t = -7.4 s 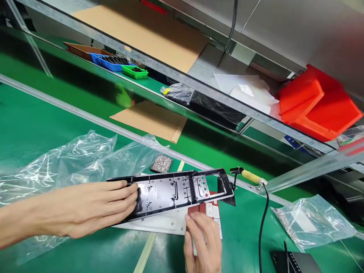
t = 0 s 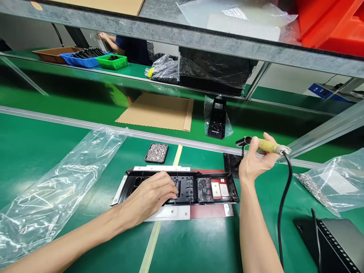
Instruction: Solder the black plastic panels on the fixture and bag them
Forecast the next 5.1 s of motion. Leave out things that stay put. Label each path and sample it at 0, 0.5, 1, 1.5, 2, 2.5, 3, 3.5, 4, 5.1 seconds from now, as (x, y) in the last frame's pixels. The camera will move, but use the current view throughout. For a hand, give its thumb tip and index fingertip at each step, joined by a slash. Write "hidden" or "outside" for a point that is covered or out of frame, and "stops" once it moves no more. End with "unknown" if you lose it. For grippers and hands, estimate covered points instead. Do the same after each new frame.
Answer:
long black plastic panel: (179, 188) (172, 188) (147, 188) (120, 188) (122, 188) (121, 189) (128, 189) stops
yellow-handled soldering iron: (266, 146) (307, 147) (208, 161) (167, 178) (168, 177) (164, 178) (158, 180) (163, 181) (163, 179) (158, 179)
left hand: (176, 193)/(177, 197) (169, 197)/(176, 194) (154, 185)/(162, 180) (136, 171)/(140, 167) (139, 172)/(142, 169) (139, 173)/(141, 170) (134, 162)/(141, 158) (158, 147)/(161, 150) (160, 144)/(160, 149) (146, 156)/(152, 156)
right hand: (256, 138)/(265, 135) (284, 135)/(301, 123) (223, 136)/(216, 149) (175, 152)/(176, 179) (175, 151)/(177, 178) (171, 155)/(174, 179) (165, 163)/(164, 181) (171, 158)/(172, 173) (170, 157)/(173, 176) (169, 157)/(166, 174)

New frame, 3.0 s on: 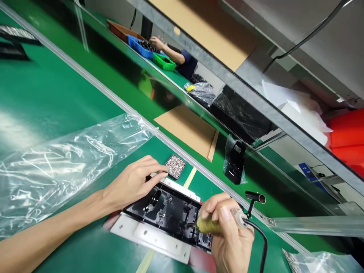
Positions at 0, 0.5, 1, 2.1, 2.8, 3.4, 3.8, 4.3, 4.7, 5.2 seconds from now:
long clear plastic bag: (68, 168) (68, 168) (68, 168) (68, 168) (68, 168) (68, 168) (68, 168) (78, 158) (78, 157) (88, 164)
yellow-handled soldering iron: (215, 224) (223, 227) (223, 222) (219, 222) (216, 220) (215, 220) (215, 222) (222, 233) (222, 237) (219, 227)
left hand: (166, 174)/(170, 171) (179, 161)/(179, 165) (184, 161)/(180, 164) (183, 176)/(183, 176) (183, 206)/(181, 212) (179, 204)/(182, 212) (185, 200)/(191, 206) (142, 158)/(139, 143) (140, 159)/(141, 146) (171, 187)/(175, 188)
right hand: (221, 206)/(214, 224) (230, 206)/(217, 216) (228, 204)/(217, 219) (228, 203)/(219, 218) (229, 204)/(221, 219) (229, 203)/(220, 218) (229, 204)/(220, 218) (248, 219)/(222, 222) (245, 214)/(224, 228) (238, 207)/(224, 229)

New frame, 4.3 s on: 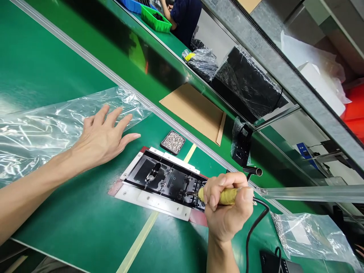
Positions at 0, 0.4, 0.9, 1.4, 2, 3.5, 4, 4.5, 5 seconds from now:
long clear plastic bag: (65, 130) (65, 129) (76, 129) stops
yellow-handled soldering iron: (222, 196) (222, 198) (217, 192) (216, 190) (217, 191) stops
left hand: (138, 132)/(133, 117) (136, 134)/(136, 121) (170, 160)/(175, 161) (170, 165)/(171, 168) (169, 168)/(170, 171) (170, 169)/(164, 172) stops
right hand: (248, 185)/(222, 188) (246, 180)/(223, 193) (239, 174)/(223, 194) (232, 173)/(218, 186) (250, 178)/(224, 191) (245, 178)/(226, 198) stops

